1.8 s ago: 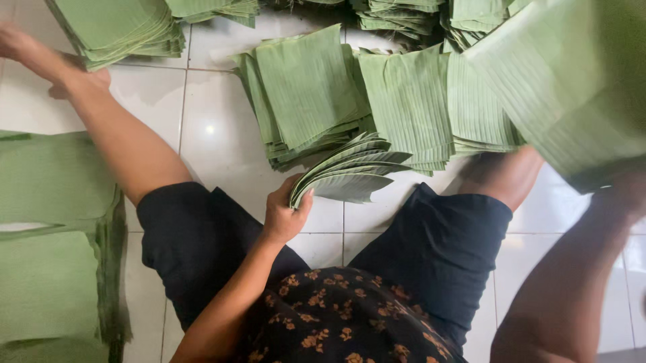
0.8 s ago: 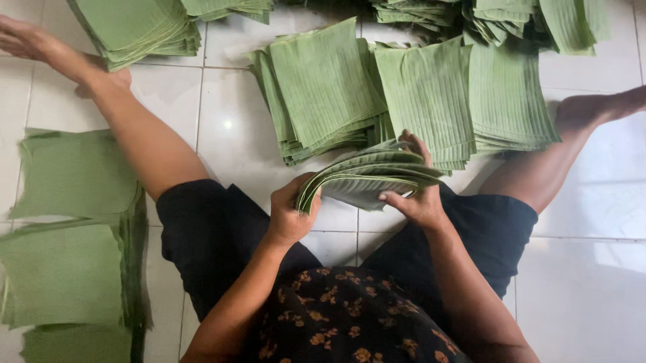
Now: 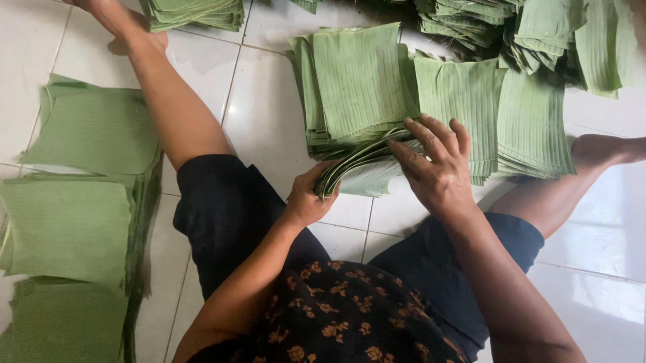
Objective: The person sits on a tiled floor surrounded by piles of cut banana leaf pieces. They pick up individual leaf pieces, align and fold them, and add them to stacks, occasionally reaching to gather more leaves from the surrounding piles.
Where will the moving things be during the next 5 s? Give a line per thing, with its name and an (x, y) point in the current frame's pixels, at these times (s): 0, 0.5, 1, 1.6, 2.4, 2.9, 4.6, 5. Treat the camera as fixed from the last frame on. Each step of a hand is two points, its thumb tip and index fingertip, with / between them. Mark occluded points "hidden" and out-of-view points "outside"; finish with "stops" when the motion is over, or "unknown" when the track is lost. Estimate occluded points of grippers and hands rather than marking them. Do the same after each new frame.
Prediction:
thin bunch of banana leaf pieces: hidden hidden hidden hidden hidden hidden (548, 98) (461, 117)
left hand: (339, 182)/(338, 162) (340, 185)/(342, 165) (333, 183)/(333, 170) (334, 184)/(334, 169) (340, 181)/(336, 160) (343, 182)/(340, 162) (324, 171)/(321, 162) (318, 172)/(316, 163)

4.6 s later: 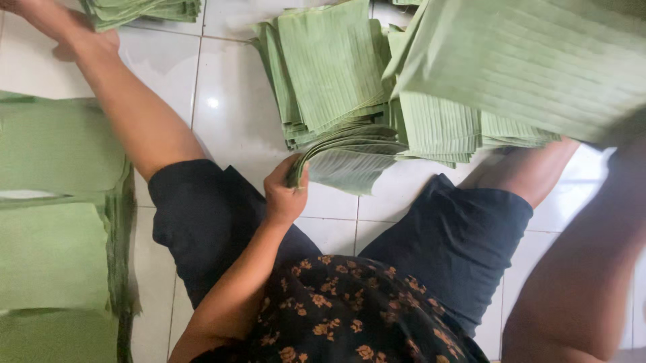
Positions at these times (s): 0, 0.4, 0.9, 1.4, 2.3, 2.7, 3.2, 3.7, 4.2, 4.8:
bundle of banana leaf pieces: (345, 156) (340, 159) (358, 184) (363, 159) (353, 159) (352, 162) (345, 156) (362, 154) (356, 156) (346, 193)
thin bunch of banana leaf pieces: (530, 66) (442, 93) (437, 88) (437, 88) (437, 88) (437, 88) (437, 88) (437, 88) hidden hidden
thin bunch of banana leaf pieces: hidden hidden hidden hidden hidden hidden (468, 131) (455, 106) (449, 94) (445, 94)
left hand: (304, 165)/(300, 157) (298, 168)/(295, 158) (321, 188)/(321, 170) (329, 181)/(330, 172) (334, 182)/(331, 157) (336, 184)/(328, 153) (330, 176)/(325, 158) (311, 172)/(313, 161) (307, 172)/(308, 164) (323, 197)/(320, 165)
right hand: (628, 81)/outside (449, 143)/(450, 142) (371, 213)/(418, 160) (388, 172)/(388, 165) (375, 168)/(372, 144) (405, 155)/(407, 144) (481, 115)/(486, 97) unknown

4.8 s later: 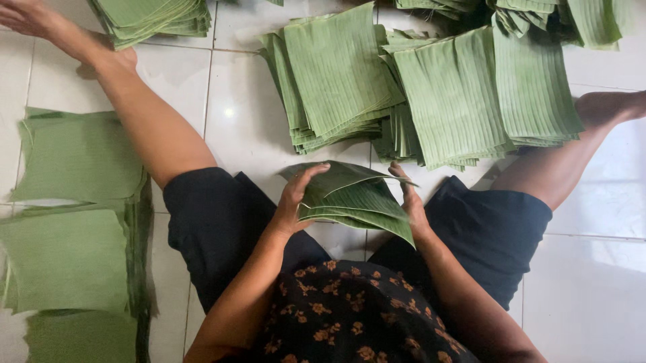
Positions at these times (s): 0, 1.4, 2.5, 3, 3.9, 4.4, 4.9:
bundle of banana leaf pieces: (353, 197) (365, 178) (399, 200) (368, 179) (359, 177) (347, 185) (350, 186)
left hand: (330, 201)/(326, 170) (331, 189)/(338, 172) (354, 202)/(358, 187) (333, 191)/(339, 184) (323, 182)/(331, 175) stops
right hand: (379, 204)/(392, 172) (393, 186)/(396, 149) (424, 149)/(427, 131) (418, 176)/(401, 177) (383, 198)/(402, 163) (387, 199)/(396, 176) (393, 188)/(409, 171)

